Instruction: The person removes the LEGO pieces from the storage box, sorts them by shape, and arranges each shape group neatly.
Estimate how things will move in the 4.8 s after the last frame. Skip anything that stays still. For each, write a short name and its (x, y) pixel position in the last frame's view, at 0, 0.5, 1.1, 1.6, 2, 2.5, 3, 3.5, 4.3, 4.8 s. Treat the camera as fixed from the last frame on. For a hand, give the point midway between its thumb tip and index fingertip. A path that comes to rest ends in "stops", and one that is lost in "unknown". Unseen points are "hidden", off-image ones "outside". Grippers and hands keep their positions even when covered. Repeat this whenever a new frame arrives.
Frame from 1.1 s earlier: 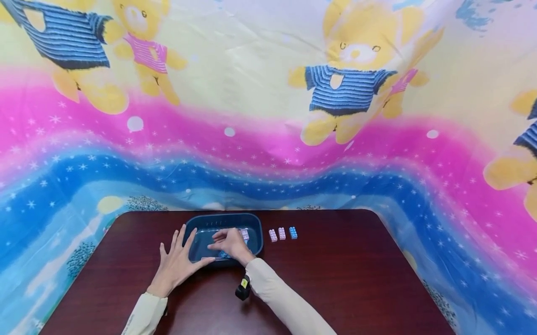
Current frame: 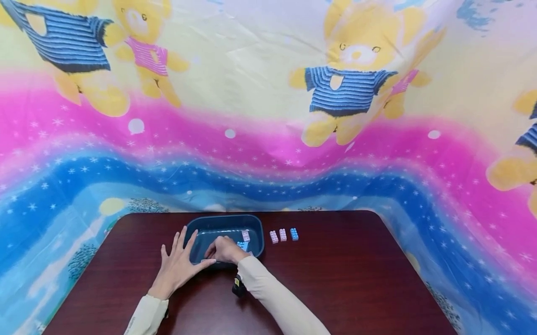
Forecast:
long pink LEGO brick: hidden hidden (206, 258) (206, 255) (208, 251) (217, 244) (226, 236) (237, 230) (258, 222) (272, 223)
right hand: (209, 262) (209, 263) (207, 263) (206, 259) (208, 253) (217, 245) (226, 237) (237, 230) (259, 221) (273, 223)

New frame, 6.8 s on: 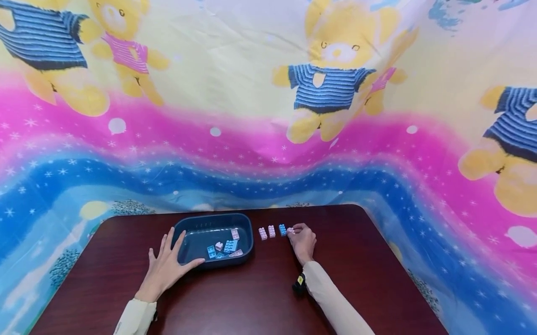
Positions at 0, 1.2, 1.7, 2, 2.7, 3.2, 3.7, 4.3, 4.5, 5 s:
long pink LEGO brick: (291, 231) (267, 258) (267, 260) (268, 261) (268, 266) stops
right hand: (293, 231) (267, 259) (267, 261) (266, 259) (264, 243) (252, 233) (244, 231) (223, 239) (217, 244) (213, 250)

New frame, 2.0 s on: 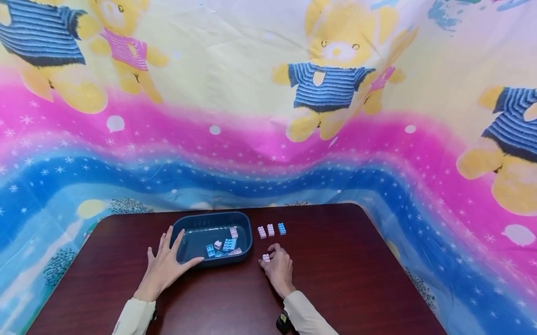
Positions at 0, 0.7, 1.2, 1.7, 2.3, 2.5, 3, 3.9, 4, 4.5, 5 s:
right hand: (265, 257) (263, 242) (251, 232) (243, 229) (222, 238) (216, 243) (211, 248) (208, 249) (208, 250) (206, 249) (205, 245)

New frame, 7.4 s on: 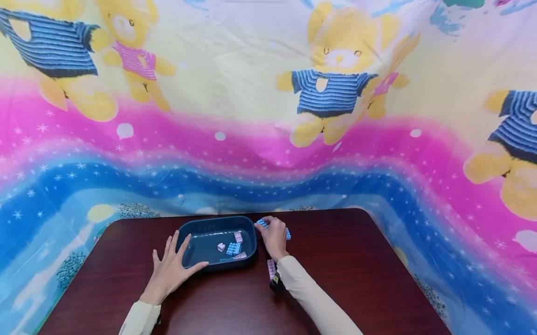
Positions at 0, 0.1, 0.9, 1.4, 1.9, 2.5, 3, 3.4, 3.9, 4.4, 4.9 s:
blue LEGO brick: (263, 223) (267, 223) (294, 226) (296, 229) stops
right hand: (260, 223) (265, 222) (296, 226) (299, 229) (299, 231) (299, 227) (280, 221) (262, 221) (240, 229) (231, 243) (229, 249)

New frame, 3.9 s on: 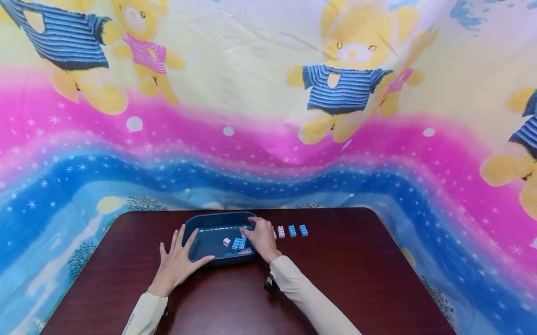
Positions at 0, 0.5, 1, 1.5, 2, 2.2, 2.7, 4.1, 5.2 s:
blue LEGO brick: (237, 244) (237, 244) (235, 244) (235, 246) (234, 242) (236, 239) (242, 234) (282, 222) (312, 228)
right hand: (246, 225) (237, 239) (235, 244) (234, 245) (235, 241) (236, 237) (240, 234) (283, 223) (314, 228)

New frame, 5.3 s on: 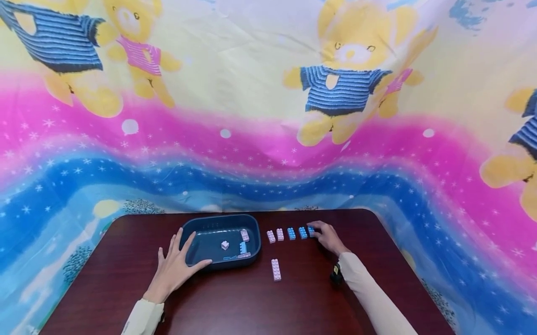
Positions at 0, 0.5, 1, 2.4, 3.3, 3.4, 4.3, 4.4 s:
right hand: (313, 230) (314, 230) (315, 226) (263, 227) (244, 239) (242, 242) (242, 249) (243, 249)

